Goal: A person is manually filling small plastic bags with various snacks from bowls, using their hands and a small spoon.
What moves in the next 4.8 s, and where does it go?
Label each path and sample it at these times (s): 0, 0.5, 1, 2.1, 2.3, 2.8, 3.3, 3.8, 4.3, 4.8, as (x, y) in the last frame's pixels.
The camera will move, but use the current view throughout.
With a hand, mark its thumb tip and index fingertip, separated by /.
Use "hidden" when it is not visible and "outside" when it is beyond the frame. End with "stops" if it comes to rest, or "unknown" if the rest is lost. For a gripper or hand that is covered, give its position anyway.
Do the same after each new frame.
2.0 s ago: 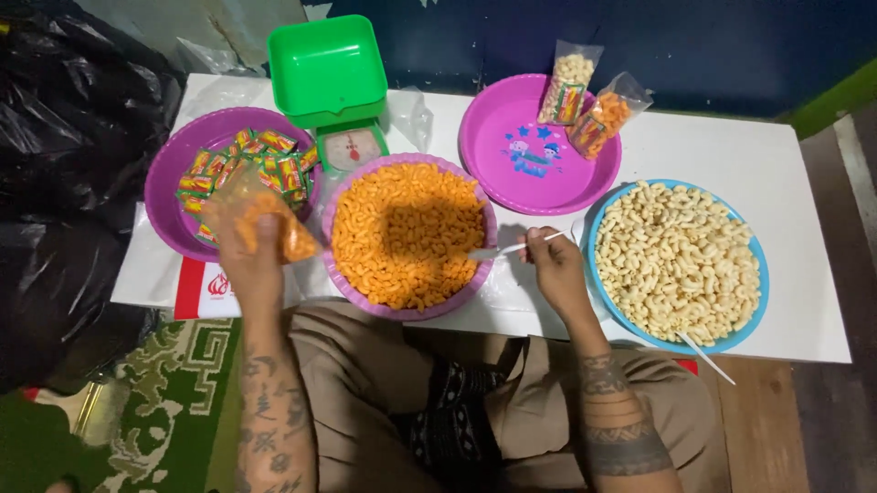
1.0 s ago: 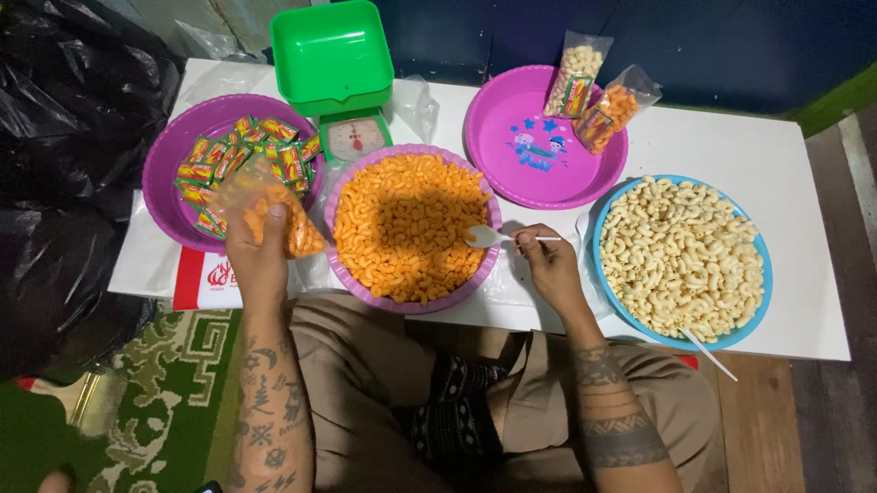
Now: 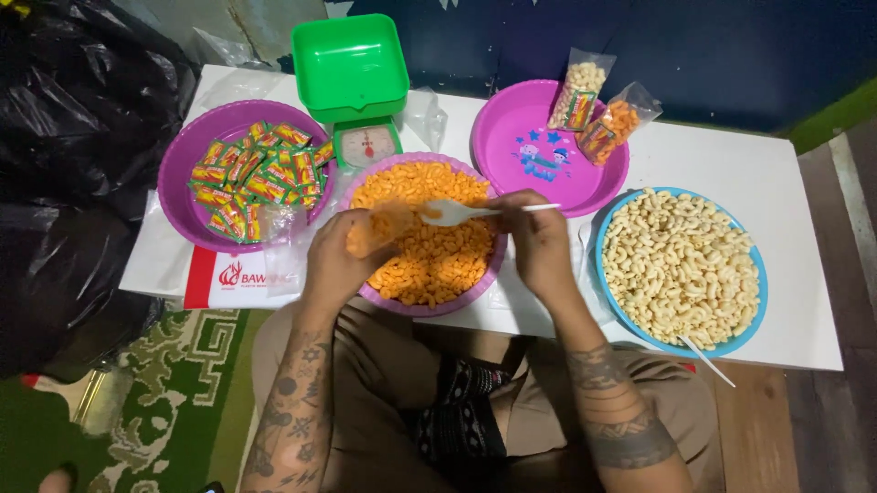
small clear plastic bag of orange snacks: (380, 227) (373, 225) (341, 213) (345, 213) (346, 214) (349, 215) (367, 222) (403, 229) (378, 219) (357, 219)
white plastic spoon: (482, 212) (469, 206) (515, 253) (512, 249) (505, 252) (492, 249) (487, 247) (492, 223) (516, 219) (503, 254)
left hand: (397, 251)/(372, 219) (395, 245)/(372, 215) (365, 213)/(335, 197) (363, 219)/(338, 203) (363, 224)/(338, 210) (376, 222)/(351, 211) (399, 234)/(371, 213) (406, 251)/(388, 219) (402, 230)/(381, 207) (347, 206)/(354, 198)
right hand: (501, 201)/(488, 203) (488, 211)/(471, 211) (539, 234)/(526, 242) (535, 235)/(522, 249) (522, 241)/(513, 255) (503, 245)/(494, 253) (502, 244)/(489, 242) (511, 215)/(488, 220) (547, 217)/(527, 218) (524, 246)/(510, 251)

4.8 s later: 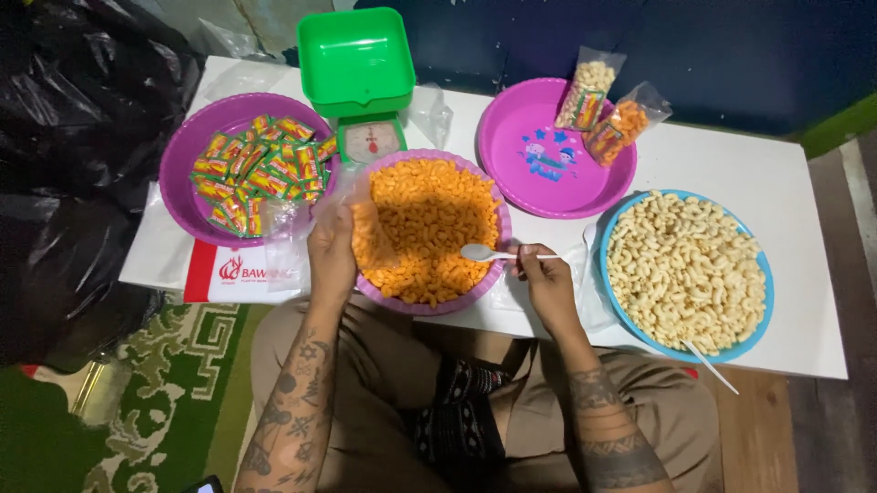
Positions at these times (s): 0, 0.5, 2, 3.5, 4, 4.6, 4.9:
small clear plastic bag of orange snacks: (356, 219) (392, 227) (393, 241) (363, 231) stops
white plastic spoon: (504, 256) (487, 221) (436, 246) (511, 254) (511, 253) (523, 248) (526, 246)
left hand: (346, 206)/(353, 197) (420, 253)/(391, 205) (427, 248)/(405, 219) (343, 225)/(362, 230) (407, 242)/(374, 211) (395, 230)/(370, 209) (397, 229)/(370, 209)
right hand: (525, 248)/(511, 253) (508, 227)/(507, 227) (456, 255)/(441, 249) (525, 248)/(519, 258) (523, 249)/(518, 253) (537, 248)/(531, 251) (540, 246)/(533, 249)

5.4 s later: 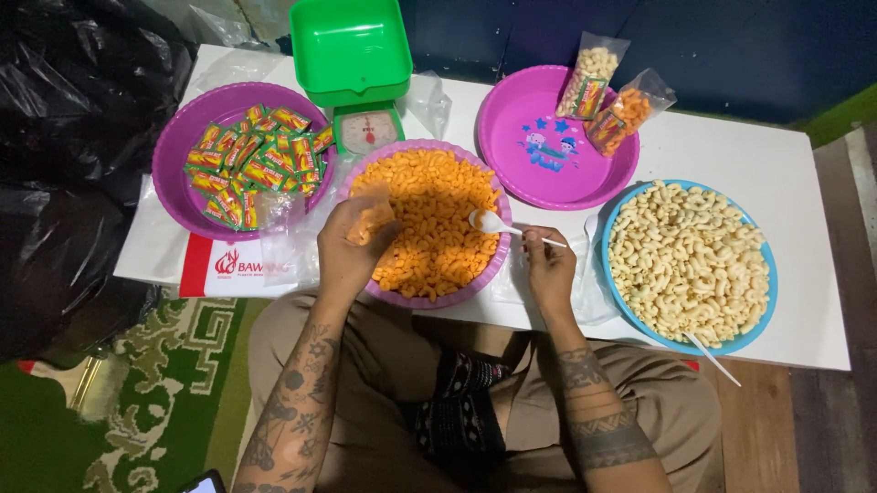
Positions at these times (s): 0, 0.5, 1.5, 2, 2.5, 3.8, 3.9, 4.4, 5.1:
small clear plastic bag of orange snacks: (367, 219) (396, 221) (393, 222) (394, 220) (405, 224) (373, 224) (371, 222) (455, 261) (459, 275)
white plastic spoon: (517, 231) (499, 218) (475, 215) (489, 217) (486, 217) (509, 242) (507, 241) (512, 248) (512, 248)
left hand: (401, 223)/(373, 199) (413, 239)/(390, 209) (375, 211)/(373, 200) (383, 212)/(375, 198) (382, 218)/(390, 223) (335, 200)/(342, 196) (326, 196)/(336, 193) (434, 210)/(449, 215) (463, 274)/(448, 243)
right hand: (531, 230)/(524, 230) (523, 209)/(510, 216) (498, 199)/(485, 208) (516, 207)/(503, 212) (506, 215)/(495, 215) (500, 258)/(527, 236) (501, 265)/(539, 239) (491, 283)/(509, 215) (484, 257)/(482, 258)

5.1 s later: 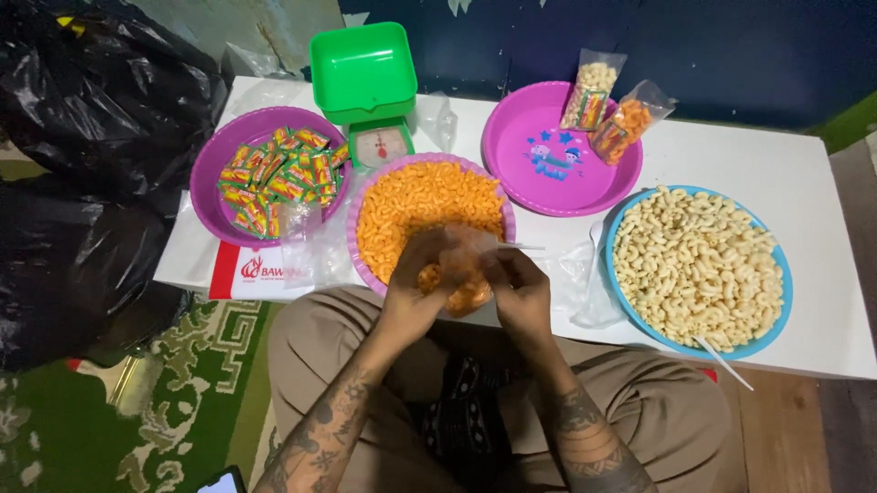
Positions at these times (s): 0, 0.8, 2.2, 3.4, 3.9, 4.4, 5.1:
small clear plastic bag of orange snacks: (460, 273) (477, 277) (466, 276) (471, 298) (469, 298) (469, 296) (475, 241)
left hand: (463, 271)/(449, 243) (459, 252)/(438, 220) (451, 258)/(449, 262) (457, 281)/(456, 289) (449, 275)/(455, 281) (447, 274)/(454, 283) (462, 223)/(468, 224)
right hand: (484, 256)/(483, 257) (502, 252)/(496, 260) (557, 240)/(547, 247) (476, 276)/(480, 281) (489, 274)/(493, 286) (511, 258)/(511, 264) (496, 230)/(490, 220)

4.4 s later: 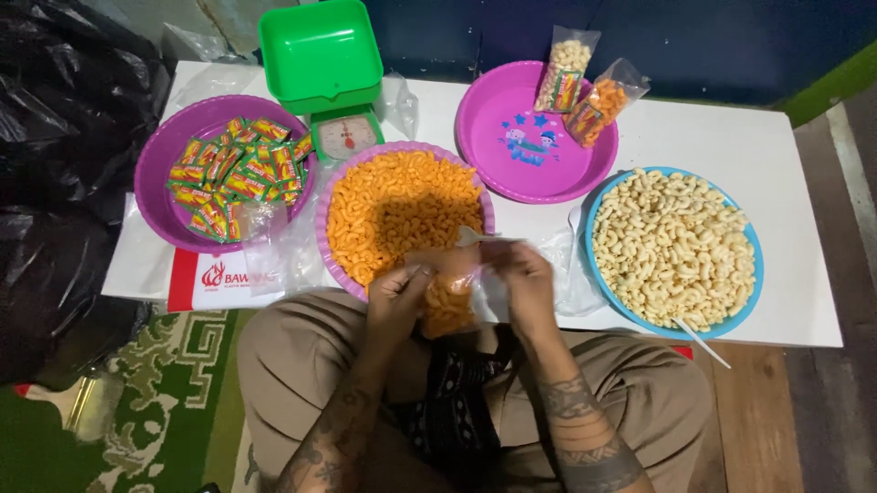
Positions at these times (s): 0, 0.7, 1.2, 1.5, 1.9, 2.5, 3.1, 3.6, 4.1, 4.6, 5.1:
small clear plastic bag of orange snacks: (448, 293) (451, 237) (445, 255) (439, 280) (438, 280) (446, 279) (454, 286) (450, 278) stops
left hand: (424, 271)/(431, 279) (437, 219)/(443, 220) (423, 241)/(430, 241) (422, 261)/(422, 273) (429, 255)/(433, 256) (428, 252)/(434, 255) (423, 254)/(429, 250) (428, 259)/(434, 256) (427, 252)/(432, 247) (425, 254)/(433, 253) (431, 255)/(440, 256)
right hand: (490, 253)/(490, 260) (472, 225)/(467, 214) (489, 238)/(480, 226) (464, 257)/(458, 239) (465, 266)/(456, 248) (461, 252)/(458, 248) (458, 249)/(453, 246) (473, 240)/(458, 243) (457, 248)/(450, 250) (449, 251)/(448, 252) (454, 262)/(452, 260)

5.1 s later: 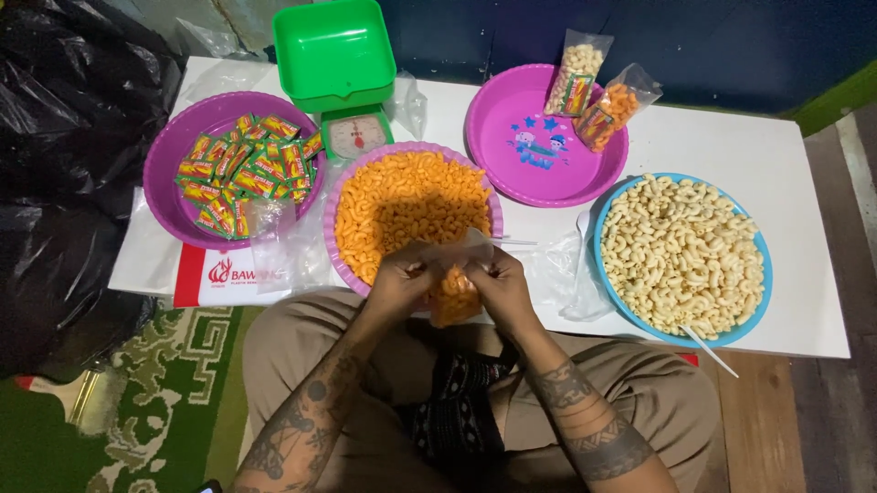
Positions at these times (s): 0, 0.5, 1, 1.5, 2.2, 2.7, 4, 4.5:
small clear plastic bag of orange snacks: (455, 285) (456, 270) (441, 266) (444, 267) (442, 268) (447, 267) (444, 263) (440, 260)
left hand: (441, 256)/(450, 258) (452, 257)/(439, 276) (435, 248)/(438, 256) (423, 246)/(432, 263) (429, 239)/(437, 261) (436, 249)/(438, 254) (413, 236)/(427, 227) (406, 246)/(423, 245)
right hand: (464, 264)/(461, 262) (457, 261)/(461, 255) (470, 256)/(470, 249) (483, 251)/(477, 252) (477, 248)/(472, 251) (479, 251)/(475, 252) (484, 247)/(489, 240) (482, 261)/(470, 243)

